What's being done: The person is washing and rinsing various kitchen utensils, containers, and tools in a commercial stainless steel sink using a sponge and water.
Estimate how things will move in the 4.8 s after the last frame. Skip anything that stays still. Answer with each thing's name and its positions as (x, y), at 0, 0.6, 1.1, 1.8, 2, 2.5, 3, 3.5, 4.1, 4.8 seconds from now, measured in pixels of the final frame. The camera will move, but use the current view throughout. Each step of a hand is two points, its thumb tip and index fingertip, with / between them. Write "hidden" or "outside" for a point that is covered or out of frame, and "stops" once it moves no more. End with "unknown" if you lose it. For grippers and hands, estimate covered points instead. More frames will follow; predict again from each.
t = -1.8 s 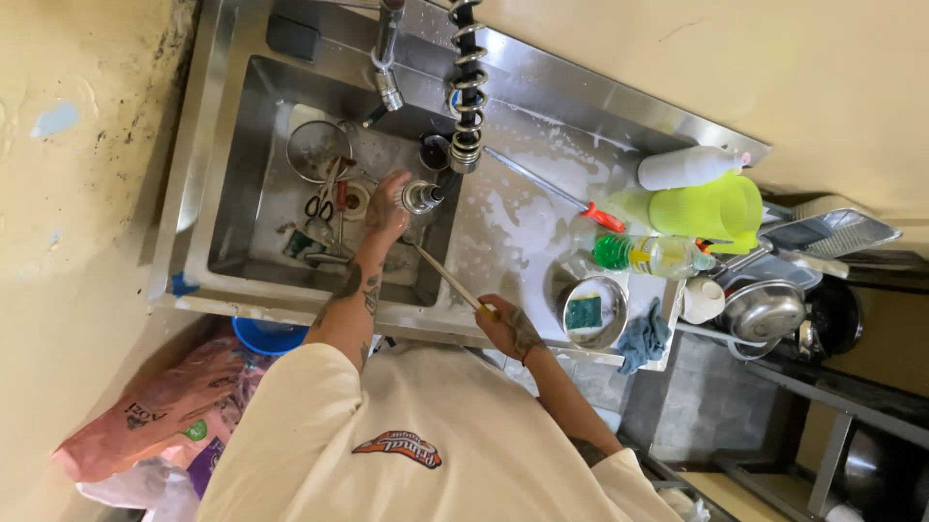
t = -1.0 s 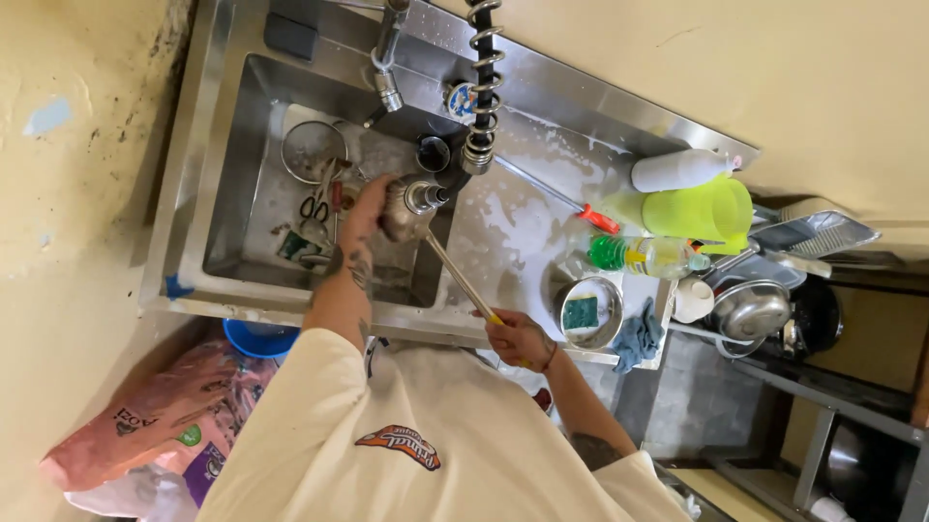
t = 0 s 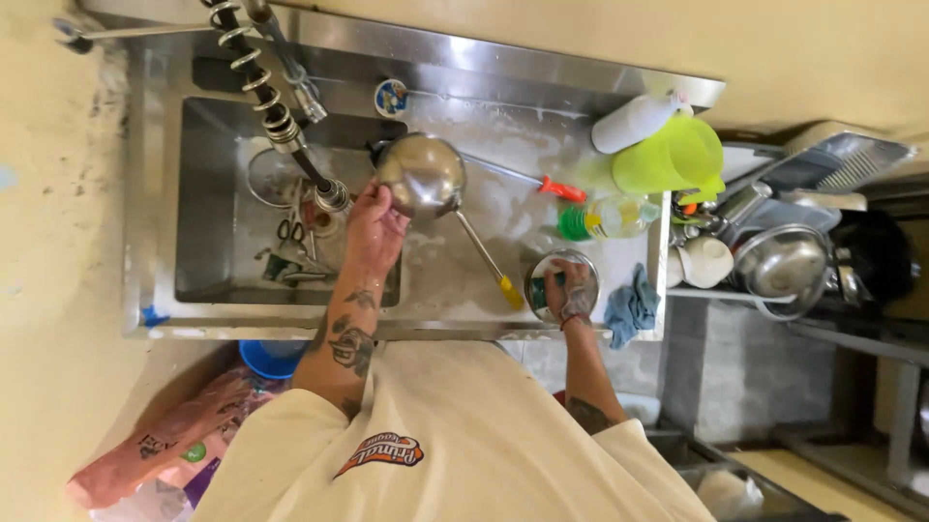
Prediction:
steel ladle with yellow handle: (443, 196) (505, 192) (510, 248) (504, 156) (512, 186) (501, 217) (455, 210) (413, 234) (354, 220) (428, 287)
yellow and green sponge: (543, 291) (589, 248) (538, 176) (521, 214) (587, 162) (511, 186) (450, 191) (437, 225) (384, 205) (347, 224)
left hand: (388, 183)/(388, 173) (472, 203)/(469, 198) (490, 222)/(487, 208) (459, 178)/(465, 175) (464, 172)/(467, 168) (511, 193)/(489, 150) (466, 209)/(432, 160) (374, 229)/(376, 208) (373, 242)/(371, 246) (357, 221)/(364, 227)
right hand: (544, 273)/(551, 262) (578, 255)/(591, 254) (536, 169)/(531, 156) (500, 201)/(541, 164) (561, 154)/(564, 140) (500, 153)/(471, 151) (437, 149)/(417, 142) (396, 223)/(403, 192) (375, 212)/(385, 185) (356, 248)/(369, 224)

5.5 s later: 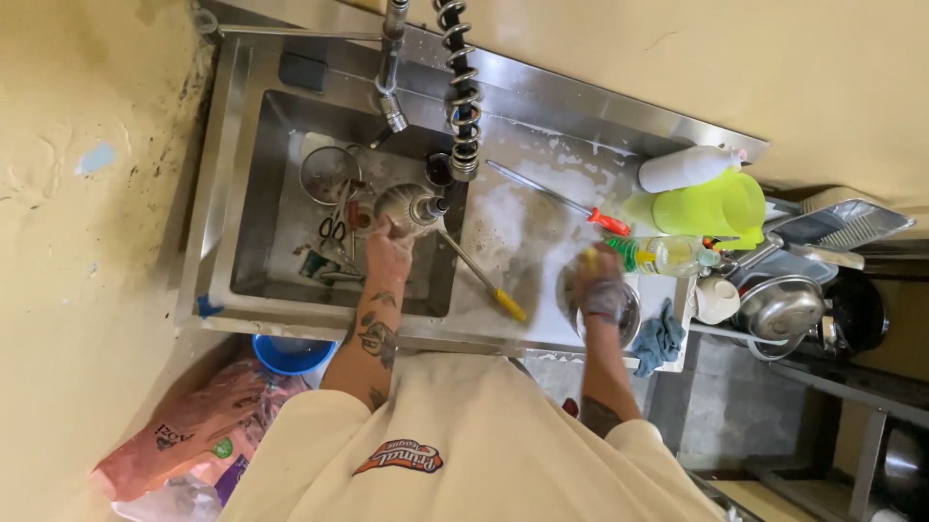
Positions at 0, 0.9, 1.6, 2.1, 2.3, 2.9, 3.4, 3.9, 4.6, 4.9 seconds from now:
steel ladle with yellow handle: (438, 232) (372, 217) (421, 212) (431, 216) (438, 195) (435, 209) (439, 220) (381, 193) (340, 194) (336, 192)
yellow and green sponge: (592, 262) (617, 306) stops
left hand: (386, 215)/(388, 209) (332, 217)/(339, 205) (408, 200)/(400, 203) (421, 195)/(419, 172) (422, 185)/(415, 176) (436, 201)/(432, 181) (436, 195)/(421, 182) (336, 190)/(315, 175) (291, 197)/(272, 187) (271, 211)/(252, 198)
right hand: (576, 262)/(581, 253) (386, 215)/(389, 227) (428, 225)/(431, 236) (447, 229)/(451, 227) (437, 235)/(446, 225) (430, 239)/(437, 232) (441, 216)/(440, 217) (457, 175)/(447, 182) (450, 229)/(441, 217) (434, 207)/(432, 203)

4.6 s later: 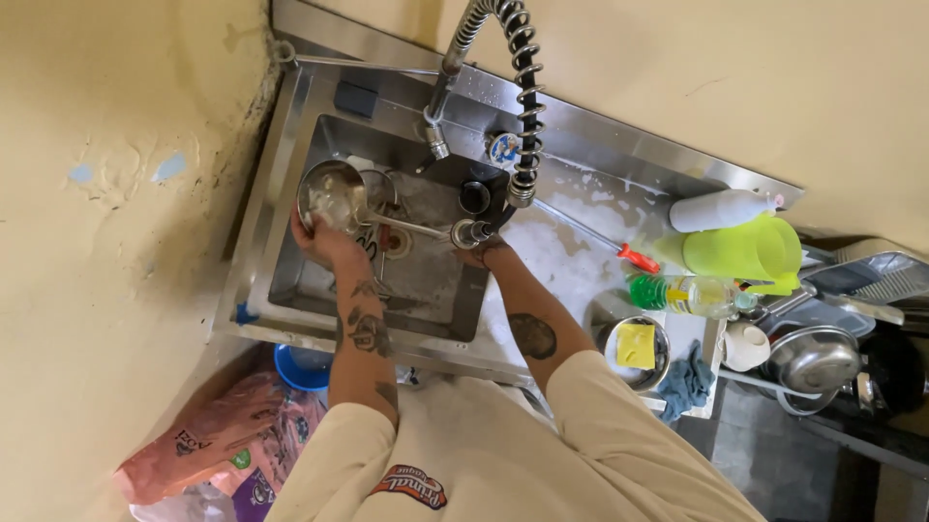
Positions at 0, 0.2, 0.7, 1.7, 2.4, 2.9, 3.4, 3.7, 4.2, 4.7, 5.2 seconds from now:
steel ladle with yellow handle: (360, 213) (357, 211) (326, 216) (351, 244) (329, 242) (436, 248) (457, 267) (454, 261) (464, 250) (454, 259) (457, 273)
left hand: (313, 213)/(296, 201) (293, 224)/(276, 210) (267, 232)/(243, 226) (334, 283)/(280, 279) (297, 267)/(280, 271) (417, 233)/(408, 224) (402, 218)/(412, 217) (403, 219)/(408, 220) (427, 209)/(429, 211) (439, 223)/(443, 221) (424, 251)/(404, 246)
right hand: (464, 255)/(456, 243) (449, 232)/(448, 228) (460, 199)/(453, 207) (486, 187)/(475, 178) (488, 198)/(479, 194) (496, 303)/(483, 288) (507, 333)/(491, 320) (502, 336)/(500, 313) (535, 339)/(522, 304) (536, 325)/(518, 294) (513, 347)/(504, 329)

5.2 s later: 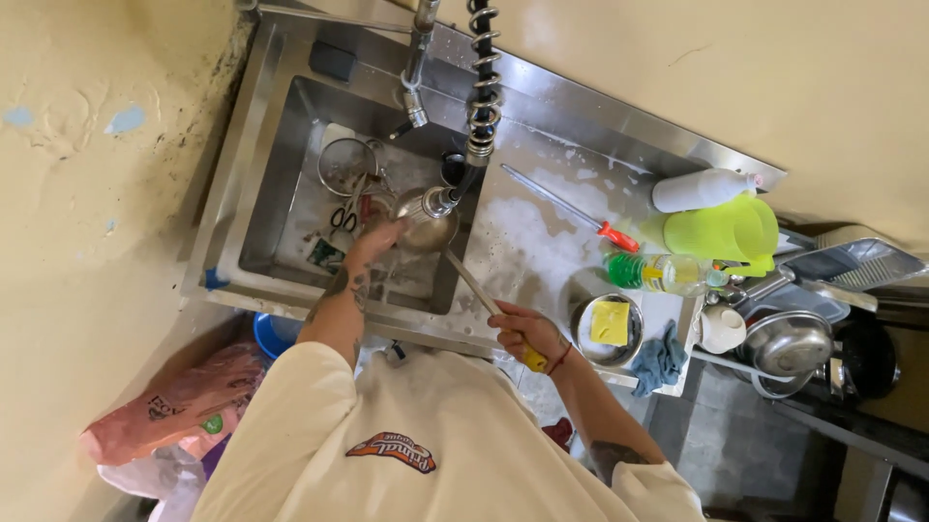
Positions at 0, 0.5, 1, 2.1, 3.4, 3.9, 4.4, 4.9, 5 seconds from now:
steel ladle with yellow handle: (444, 249) (442, 254) (443, 238) (443, 240) (805, 350) outside (817, 279) (755, 237) (755, 237)
left hand: (413, 227)/(393, 222) (398, 217)/(385, 209) (429, 221)/(429, 218) (398, 194)/(413, 199) (393, 305)/(387, 286) (420, 319)/(408, 313) (430, 371)/(436, 352) (423, 391)/(417, 370) (420, 356)/(402, 351)
right hand: (497, 323)/(489, 305) (487, 319)/(477, 302) (489, 309)/(479, 296) (491, 314)/(486, 298) (729, 439)/(749, 423) (865, 306)/(863, 308) (772, 246)/(790, 267) (701, 282)/(704, 276) (681, 308)/(689, 299)

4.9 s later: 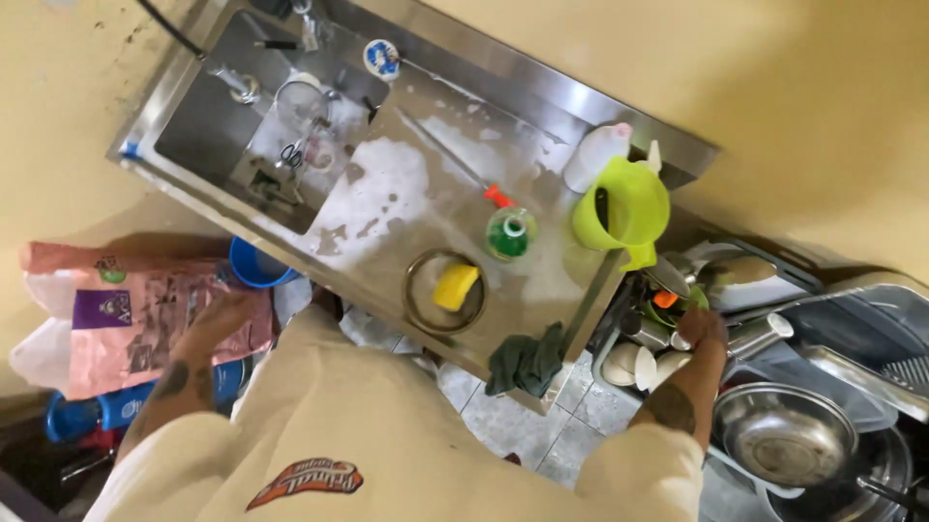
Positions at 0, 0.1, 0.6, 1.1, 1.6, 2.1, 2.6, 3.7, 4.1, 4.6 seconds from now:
yellow and green sponge: (456, 286) (456, 286) (456, 286) (456, 275) (486, 259) (411, 149) (419, 144) (351, 130) (343, 173) (440, 253)
honing steel with orange-red handle: (457, 162) (457, 162) (457, 157) (337, 120) (294, 109) (321, 151) (346, 155) (384, 81) (170, 78) (63, 57)
left hand: (249, 291)/(256, 273) (270, 265)/(267, 261) (437, 138)/(445, 141) (308, 144)/(319, 145) (266, 130)/(281, 139) (279, 160)/(300, 163) (306, 167)/(323, 160) (280, 149)/(294, 111) (163, 19)/(163, 44) outside
right hand: (677, 318)/(688, 315) (639, 342)/(657, 336) (443, 498)/(461, 500) (446, 292)/(463, 270) (459, 245)/(485, 259) (413, 124)/(418, 132) (436, 112)/(457, 127) (336, 92)/(361, 117) (333, 166)/(347, 160) (437, 233)/(488, 271)

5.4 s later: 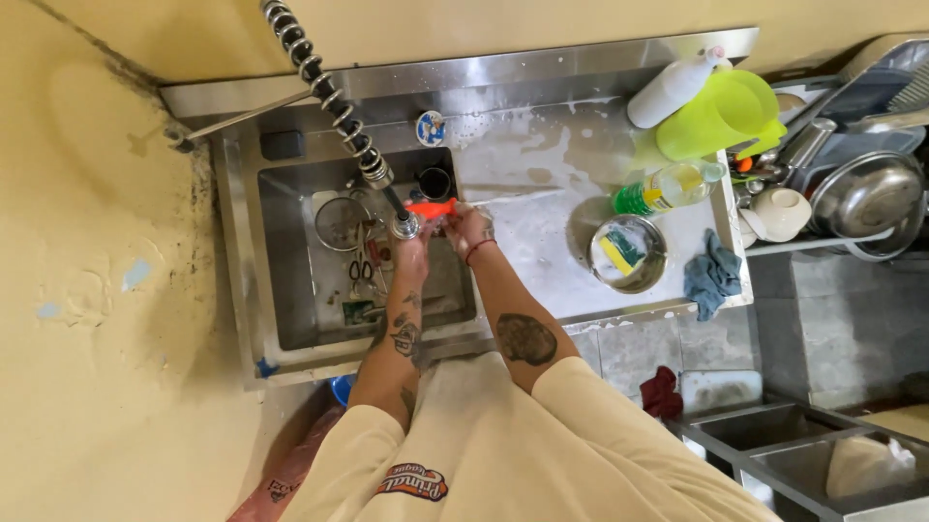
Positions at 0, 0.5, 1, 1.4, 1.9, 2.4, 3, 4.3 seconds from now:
honing steel with orange-red handle: (476, 203) (441, 206) (382, 272) (401, 222) (445, 199) (367, 288) (331, 286) (489, 222)
left hand: (424, 219)/(407, 200) (398, 245)/(403, 266) (321, 328)/(323, 343) (382, 280)/(364, 261) (413, 254)/(405, 242) (327, 353)/(335, 336) (268, 321)/(250, 314) (415, 210)/(418, 214)
right hand: (454, 202)/(452, 202) (422, 205)/(424, 208) (422, 206)/(415, 209) (414, 196)/(414, 206) (445, 192)/(430, 206) (447, 199)/(426, 204) (407, 208)/(402, 216) (525, 188)/(521, 226)

